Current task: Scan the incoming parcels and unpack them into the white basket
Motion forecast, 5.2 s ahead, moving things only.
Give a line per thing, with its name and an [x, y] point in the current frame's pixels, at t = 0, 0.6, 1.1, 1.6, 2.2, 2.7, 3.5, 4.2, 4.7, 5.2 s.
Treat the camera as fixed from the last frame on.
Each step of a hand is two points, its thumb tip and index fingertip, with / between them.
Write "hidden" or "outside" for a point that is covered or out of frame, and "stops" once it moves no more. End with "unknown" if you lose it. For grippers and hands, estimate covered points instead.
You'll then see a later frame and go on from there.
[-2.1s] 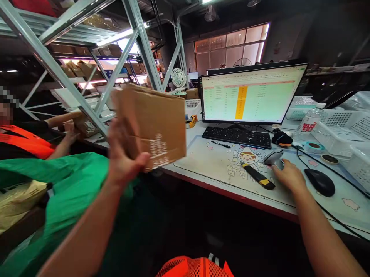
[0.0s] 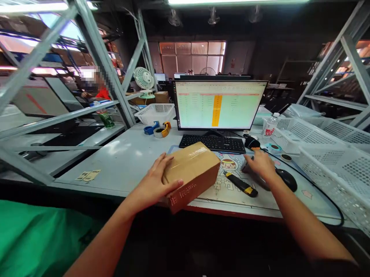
brown cardboard box: [191, 175] [183, 169] [183, 170] [184, 169] [185, 169] [186, 170] [198, 166] [194, 167] stops
grey barcode scanner: [254, 171] [250, 161] [250, 161] [250, 161] [250, 161] [250, 161] [250, 161] [250, 161] hidden hidden
black and yellow utility knife: [240, 184] [240, 184] [240, 184] [234, 174] [223, 165] [226, 185] [231, 184] [226, 192] [184, 147] [201, 156]
left hand: [180, 177]/[173, 155] [168, 152]/[166, 143] [169, 150]/[166, 145] [169, 153]/[166, 147] [168, 153]/[166, 147] [168, 152]/[166, 147] [189, 171]/[187, 148] [196, 175]/[187, 155] [195, 172]/[187, 157] [195, 173]/[188, 158]
right hand: [242, 156]/[249, 155] [222, 150]/[226, 152] [223, 155]/[227, 156] [226, 163]/[224, 165] [212, 151]/[212, 156] [215, 163]/[215, 170] [220, 170]/[222, 171] [216, 184]/[220, 184] [189, 148]/[188, 144] [198, 155]/[199, 156]

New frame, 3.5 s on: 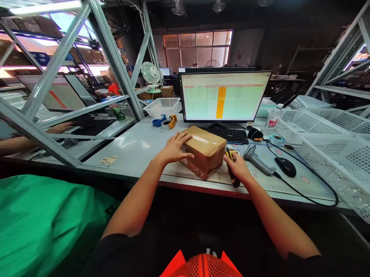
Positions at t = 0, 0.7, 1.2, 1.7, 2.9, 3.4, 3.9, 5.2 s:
black and yellow utility knife: [232, 168] [228, 173] [191, 134] [206, 142] [244, 175] stops
left hand: [195, 155]/[193, 136] [201, 159]/[193, 142] [200, 158]/[193, 144] [200, 158]/[194, 145] [207, 160]/[196, 148] [211, 145]/[202, 144] [215, 154]/[202, 152] [192, 153]/[197, 137]
right hand: [223, 156]/[225, 157] [219, 167]/[223, 168] [194, 136]/[193, 133] [202, 142]/[204, 143] unknown

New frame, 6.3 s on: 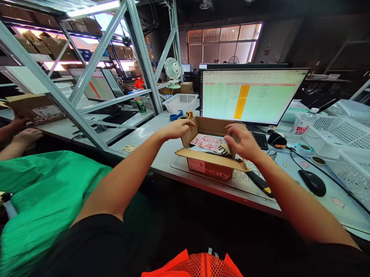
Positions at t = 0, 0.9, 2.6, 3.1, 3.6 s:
pink printed card: [208, 142] [208, 142] [280, 147] hidden hidden
beauty face mask pouch: [224, 150] [224, 150] [224, 150] [224, 150] [217, 147]
small white product box: hidden [197, 143] [197, 143] [197, 143] [225, 141]
left hand: [187, 129]/[194, 127] [175, 143]/[181, 135] [172, 147]/[178, 138] unknown
right hand: [225, 138]/[227, 138] [247, 152]/[247, 152] [288, 159]/[289, 136] unknown

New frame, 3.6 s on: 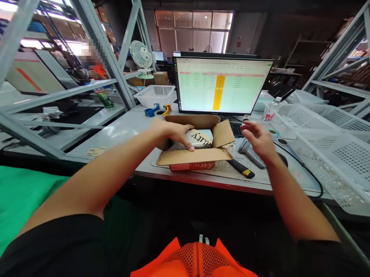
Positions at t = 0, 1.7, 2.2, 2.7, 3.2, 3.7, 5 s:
brown cardboard box: [194, 145] [259, 150] hidden hidden hidden hidden hidden
beauty face mask pouch: [198, 140] hidden hidden [168, 150] [206, 166] [202, 173] [202, 173]
small white product box: [205, 134] hidden hidden [162, 131] [192, 152] [208, 156] hidden
right hand: [244, 132]/[244, 125] [285, 188]/[285, 188] unknown

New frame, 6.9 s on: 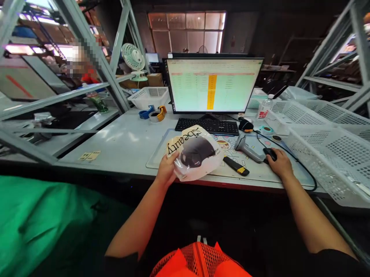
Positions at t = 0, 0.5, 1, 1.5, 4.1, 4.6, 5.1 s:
left hand: [181, 151]/[179, 149] [186, 148]/[185, 146] [184, 137]/[181, 133] [188, 131]/[184, 126] stops

